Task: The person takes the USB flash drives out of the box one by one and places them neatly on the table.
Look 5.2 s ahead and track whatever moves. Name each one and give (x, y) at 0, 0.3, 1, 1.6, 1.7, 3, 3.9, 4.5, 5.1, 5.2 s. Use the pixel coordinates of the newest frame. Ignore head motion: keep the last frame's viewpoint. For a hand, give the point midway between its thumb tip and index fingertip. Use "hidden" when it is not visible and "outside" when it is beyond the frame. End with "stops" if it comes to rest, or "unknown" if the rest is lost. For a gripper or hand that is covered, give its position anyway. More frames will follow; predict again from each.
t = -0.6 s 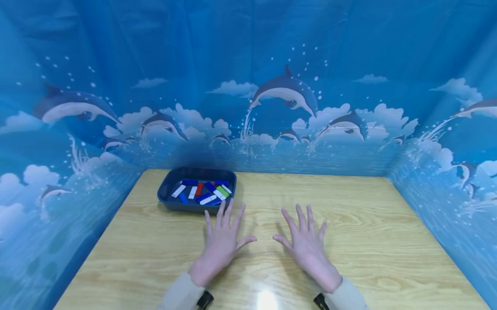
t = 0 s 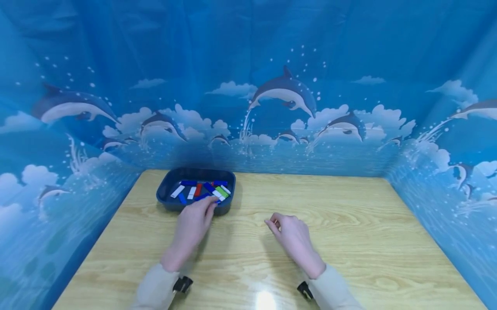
dark blue plastic box: (196, 190) (196, 190) (196, 190) (197, 191) (198, 191) (220, 192) (236, 194) (247, 194) (255, 194) (256, 194)
bright blue USB drive: (182, 199) (182, 199) (182, 199) (183, 199) (184, 200) (204, 201) (220, 202) (229, 202) (238, 202) (239, 203)
white USB drive: (178, 191) (178, 191) (177, 191) (178, 192) (179, 192) (199, 195) (213, 195) (223, 196) (231, 195) (232, 195)
white capped USB drive: (192, 193) (192, 193) (192, 193) (192, 193) (193, 193) (213, 195) (227, 196) (237, 196) (245, 196) (246, 196)
dark blue USB drive: (189, 183) (189, 183) (189, 183) (189, 183) (190, 183) (208, 185) (222, 186) (231, 186) (239, 185) (240, 185)
left hand: (216, 202) (184, 191) (158, 191) (159, 192) (160, 193) (183, 196) (200, 196) (212, 197) (221, 196) (223, 196)
right hand: (267, 224) (250, 210) (229, 195) (229, 194) (230, 193) (253, 195) (270, 196) (281, 196) (290, 196) (292, 196)

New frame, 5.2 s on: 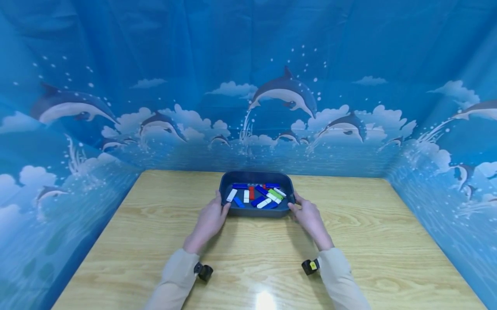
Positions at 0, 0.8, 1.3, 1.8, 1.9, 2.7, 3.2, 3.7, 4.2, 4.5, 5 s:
dark blue plastic box: (256, 195) (264, 194) (265, 193) (265, 196) (265, 197) (265, 205) (265, 209) stops
bright blue USB drive: (239, 203) (246, 202) (247, 202) (247, 204) (247, 205) (246, 215) (246, 221) stops
white USB drive: (231, 195) (239, 195) (240, 195) (239, 198) (239, 198) (238, 207) (237, 212) stops
white capped USB drive: (246, 196) (254, 196) (254, 196) (254, 198) (254, 199) (253, 208) (253, 212) stops
dark blue USB drive: (240, 186) (247, 185) (247, 185) (247, 188) (247, 189) (246, 196) (246, 201) stops
left hand: (223, 197) (230, 197) (229, 192) (229, 195) (229, 196) (228, 206) (227, 211) stops
right hand: (292, 197) (300, 196) (300, 195) (301, 198) (301, 199) (303, 208) (303, 213) (303, 215) (284, 231) (280, 231) (280, 231)

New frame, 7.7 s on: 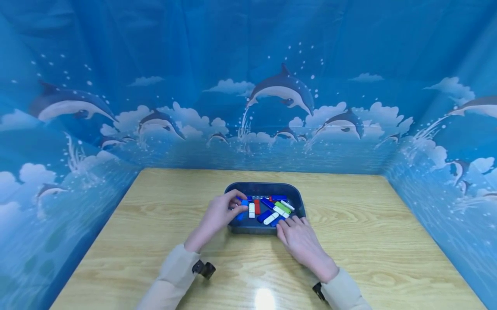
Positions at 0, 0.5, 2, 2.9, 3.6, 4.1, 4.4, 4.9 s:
bright blue USB drive: (242, 210) (216, 221) (210, 255) stops
white USB drive: (235, 210) (235, 210) (235, 210) hidden hidden (247, 207) (248, 206) (240, 213)
left hand: (246, 204) (219, 214) (217, 227) (243, 203) (239, 208) (248, 209) (249, 205) (237, 212)

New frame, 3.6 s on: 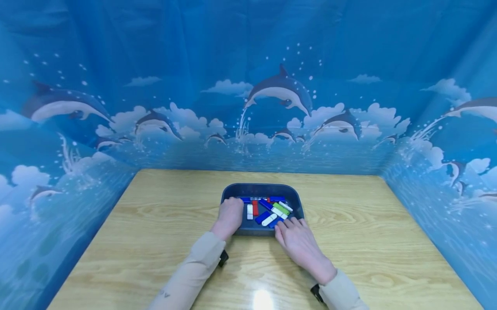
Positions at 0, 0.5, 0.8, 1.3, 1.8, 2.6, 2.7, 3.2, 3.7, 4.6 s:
white USB drive: hidden (245, 208) (246, 207) (238, 215) (225, 237) (218, 257) stops
left hand: (237, 209) (247, 210) (247, 206) (235, 213) (223, 237) (219, 253) (219, 253) (215, 232) (226, 213) (246, 208)

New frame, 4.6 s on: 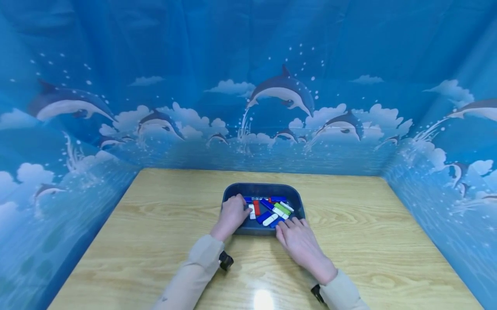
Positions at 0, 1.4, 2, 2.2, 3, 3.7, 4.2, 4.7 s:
white capped USB drive: (252, 212) (252, 207) (251, 203) (250, 205) (240, 230) (232, 254) (229, 257) (229, 257)
left hand: (247, 208) (249, 213) (250, 207) (249, 207) (239, 231) (234, 251) (231, 253) (224, 227)

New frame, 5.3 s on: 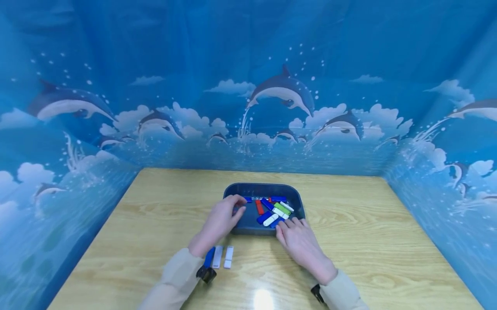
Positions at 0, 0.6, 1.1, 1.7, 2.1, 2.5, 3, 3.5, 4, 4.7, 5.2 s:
dark blue USB drive: (248, 200) (249, 200) (247, 209) (251, 208) (253, 208) (253, 212) (250, 229) (243, 251) (242, 255) (236, 257) (236, 257)
left hand: (246, 206) (248, 202) (241, 204) (249, 213) (251, 212) (252, 214) (249, 230) (243, 252) (242, 251) (240, 249) (237, 220)

